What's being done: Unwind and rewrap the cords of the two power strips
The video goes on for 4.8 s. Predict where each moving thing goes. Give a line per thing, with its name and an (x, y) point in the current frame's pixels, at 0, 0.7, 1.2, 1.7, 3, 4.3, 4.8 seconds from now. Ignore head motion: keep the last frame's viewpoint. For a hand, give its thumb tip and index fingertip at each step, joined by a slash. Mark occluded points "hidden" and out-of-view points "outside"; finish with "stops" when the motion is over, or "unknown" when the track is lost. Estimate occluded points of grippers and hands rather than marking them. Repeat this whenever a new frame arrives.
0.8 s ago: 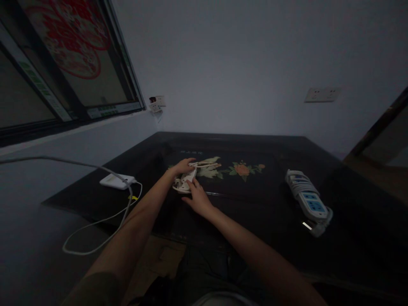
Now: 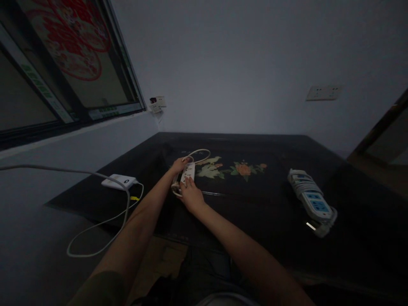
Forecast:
cream power strip with cord: (188, 174) (185, 174) (186, 179) (186, 183) (190, 186) (180, 175) (180, 175)
left hand: (189, 160)/(190, 160) (175, 164)/(180, 160) (184, 166)/(188, 164) (188, 169)/(193, 168) (189, 169)/(190, 162) (193, 156)/(196, 150) (231, 188)/(238, 186)
right hand: (179, 195)/(180, 183) (184, 191)/(180, 186) (192, 197)/(185, 183) (188, 194)/(190, 190) (195, 202)/(199, 198) (268, 187)/(269, 184) (299, 195)/(315, 179)

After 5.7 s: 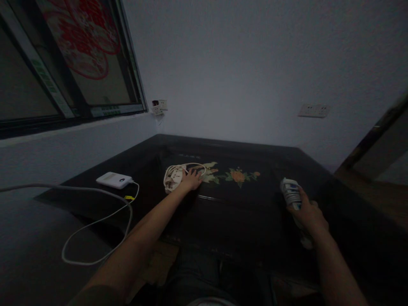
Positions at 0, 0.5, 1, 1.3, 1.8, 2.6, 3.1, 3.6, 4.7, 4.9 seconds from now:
white power strip with blue sockets and cord: (293, 200) (294, 200) (267, 184) (239, 173) (236, 165) (244, 176) (231, 170) (237, 182) (217, 155) (218, 154)
left hand: (203, 180)/(202, 174) (202, 183)/(203, 174) (225, 182)/(227, 176) (248, 189)/(245, 184) (234, 185)/(232, 177) (226, 179)/(230, 175) (219, 173)/(220, 169) (215, 172)/(222, 172) (203, 161)/(203, 156) (203, 162)/(204, 156)
right hand: (288, 203)/(302, 189) (287, 203)/(301, 190) (260, 187)/(273, 172) (244, 174)/(246, 164) (242, 187)/(240, 185) (247, 182)/(249, 183) (272, 177)/(269, 178) (257, 187)/(260, 192) (253, 196)/(253, 197) (257, 202)/(257, 201)

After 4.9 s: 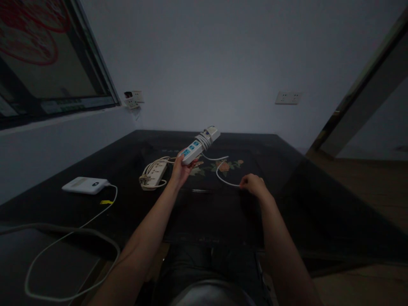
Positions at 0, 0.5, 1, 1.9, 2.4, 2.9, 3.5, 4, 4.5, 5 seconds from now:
white power strip with blue sockets and cord: (200, 145) (220, 165) (218, 177) (213, 169) (194, 149) (212, 171) (197, 147) (216, 156) (221, 175) (207, 156)
left hand: (184, 155)/(186, 149) (197, 164)/(204, 160) (197, 168)/(205, 165) (191, 162)/(198, 159) (179, 156)/(185, 152) (192, 165)/(198, 161) (182, 156)/(182, 150) (195, 161)/(199, 156) (198, 166)/(205, 163) (186, 159)/(193, 155)
right hand: (241, 188)/(241, 187) (236, 167)/(234, 164) (238, 168)/(236, 168) (232, 172)/(235, 177) (247, 161)/(246, 171) (261, 160)/(256, 169) (238, 170)/(240, 177) (231, 169)/(231, 162) (241, 166)/(238, 165) (239, 174)/(240, 176)

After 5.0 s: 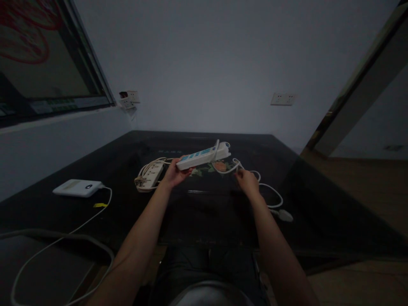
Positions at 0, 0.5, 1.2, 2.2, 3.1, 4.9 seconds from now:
white power strip with blue sockets and cord: (203, 156) (211, 177) (197, 150) (201, 156) (204, 173) (202, 176)
right hand: (236, 174)/(236, 176) (253, 162)/(255, 164) (227, 187)/(218, 188) (201, 206)/(196, 192) (200, 231)/(186, 210) (301, 248)/(294, 241)

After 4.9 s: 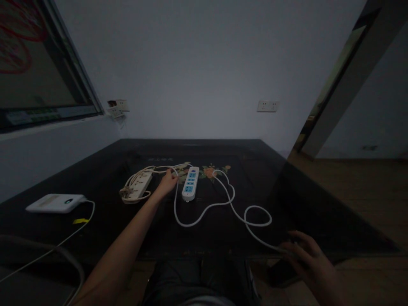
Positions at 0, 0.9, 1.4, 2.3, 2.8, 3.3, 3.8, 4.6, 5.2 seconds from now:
right hand: (287, 250)/(281, 244) (249, 182)/(252, 175) (245, 179)/(247, 174) (238, 185)/(238, 185) (258, 204)/(260, 203) (241, 215)/(239, 198) (254, 216)/(250, 209) (272, 193)/(271, 189) (247, 198)/(248, 197)

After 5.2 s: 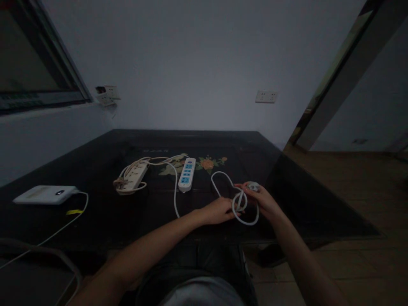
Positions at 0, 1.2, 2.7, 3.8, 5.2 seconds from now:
white power strip with blue sockets and cord: (187, 173) (193, 175) (206, 193) (215, 192) (174, 164)
left hand: (239, 216)/(245, 215) (191, 187)/(191, 170) (196, 201)/(200, 188) (192, 195)/(197, 182) (176, 174)/(167, 163)
right hand: (243, 188)/(243, 187) (255, 174)/(255, 178) (212, 157)/(215, 161) (218, 150)/(221, 150) (180, 168)/(186, 163)

